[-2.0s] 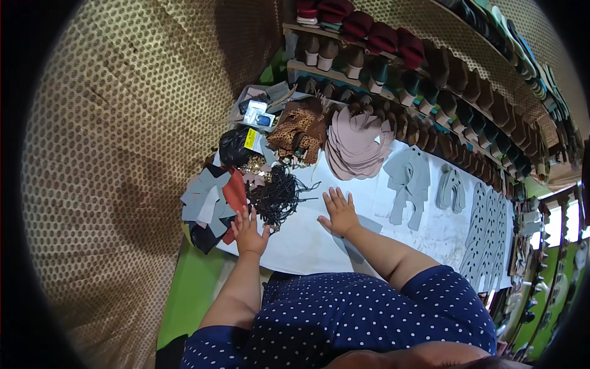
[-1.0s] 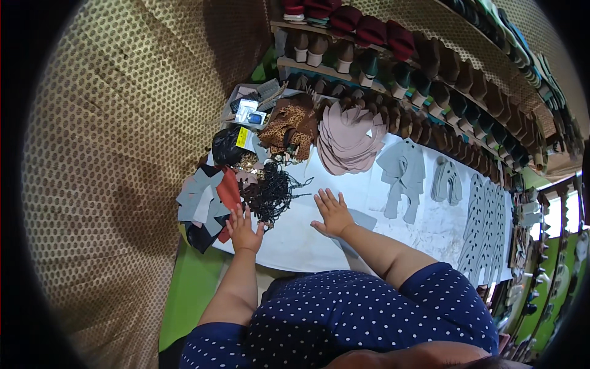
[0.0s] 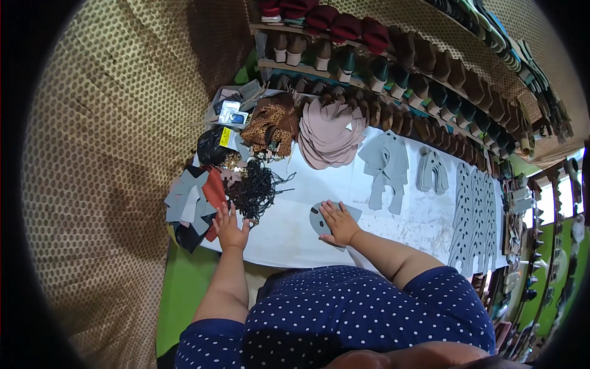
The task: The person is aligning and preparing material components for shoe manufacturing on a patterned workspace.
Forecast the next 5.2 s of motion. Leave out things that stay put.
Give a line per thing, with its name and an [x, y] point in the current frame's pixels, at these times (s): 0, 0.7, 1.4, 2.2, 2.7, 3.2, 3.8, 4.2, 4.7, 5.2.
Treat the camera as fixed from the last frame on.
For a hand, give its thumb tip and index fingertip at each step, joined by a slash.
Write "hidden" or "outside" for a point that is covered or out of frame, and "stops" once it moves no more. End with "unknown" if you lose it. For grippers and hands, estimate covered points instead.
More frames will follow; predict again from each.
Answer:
grey U-shaped shoe upper with several black marks: [322, 219] [322, 219] [321, 216] [396, 219] [444, 207] [434, 165] [423, 166] [431, 162] stops
grey notched fabric piece: [386, 153] [386, 153] [386, 153] [386, 153] [386, 153] [386, 153] [386, 153] [386, 153] [383, 153] [384, 179]
right hand: [321, 237]/[322, 208] [317, 238]/[314, 213] [319, 228]/[317, 208] [402, 204]/[402, 199] [441, 203]/[441, 200] [431, 164]/[431, 162] [423, 157]/[422, 154] [382, 152]/[384, 147] [382, 151]/[384, 148] [377, 185]/[375, 182]

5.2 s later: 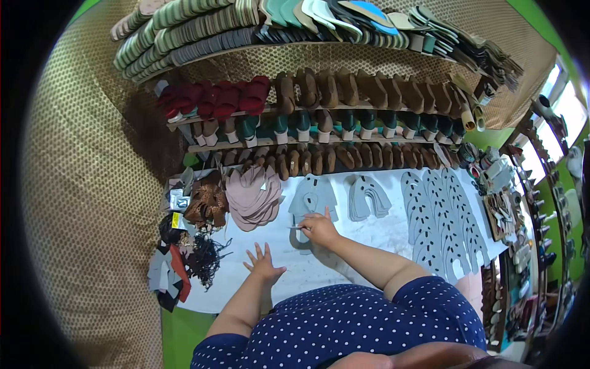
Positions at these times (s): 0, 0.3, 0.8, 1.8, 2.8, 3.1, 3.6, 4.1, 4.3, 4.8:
grey notched fabric piece: [301, 225] [285, 259] [229, 263] [161, 273] stops
grey U-shaped shoe upper with black tab: [313, 191] [313, 191] [313, 191] [313, 191] [309, 194] [304, 197] [291, 269] [271, 267] stops
left hand: [287, 271]/[265, 245] [283, 267]/[266, 240] [217, 254]/[218, 251] [235, 277]/[219, 260] [258, 282]/[243, 265] unknown
right hand: [302, 231]/[301, 228] [294, 259]/[294, 256] [273, 273]/[269, 265] [286, 268]/[287, 263] [320, 190]/[322, 184] [310, 198]/[309, 195] [292, 256]/[283, 251] [278, 270]/[273, 252] [289, 283]/[281, 262] [287, 281]/[283, 260]

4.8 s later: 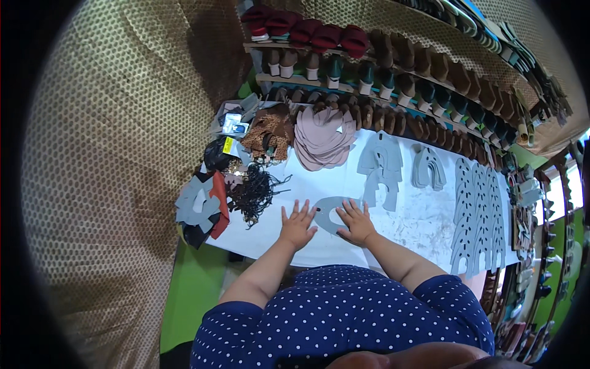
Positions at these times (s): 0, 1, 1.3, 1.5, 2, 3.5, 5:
left hand: [316, 230]/[314, 209] [238, 211]/[237, 207] [237, 212]/[235, 213] [254, 214]/[253, 217] [309, 220]/[306, 222] [320, 217]/[315, 205] [326, 212]/[325, 211]

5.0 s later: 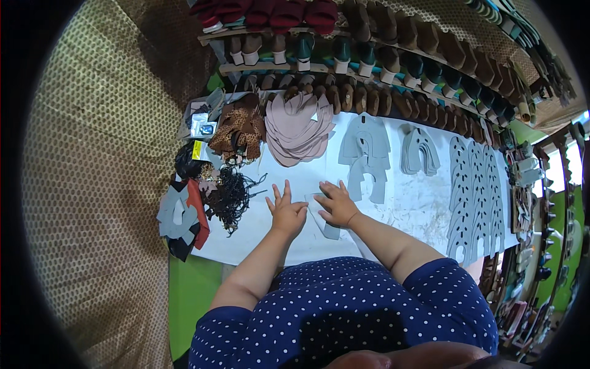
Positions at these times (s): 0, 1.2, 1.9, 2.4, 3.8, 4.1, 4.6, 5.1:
right hand: [322, 213]/[316, 198] [324, 208]/[319, 188] [313, 204]/[310, 196] [315, 204]/[313, 203] [321, 216]/[312, 204] [322, 211]/[319, 200] [324, 208]/[318, 202] [323, 203]/[320, 190]

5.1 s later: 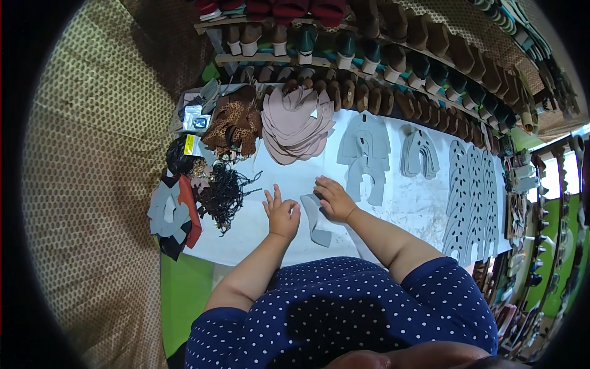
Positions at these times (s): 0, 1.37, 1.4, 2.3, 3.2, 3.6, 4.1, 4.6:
right hand: [320, 203]/[316, 190] [311, 205]/[305, 202] [313, 206]/[305, 203] [318, 212]/[309, 205] [319, 207]/[313, 199] stops

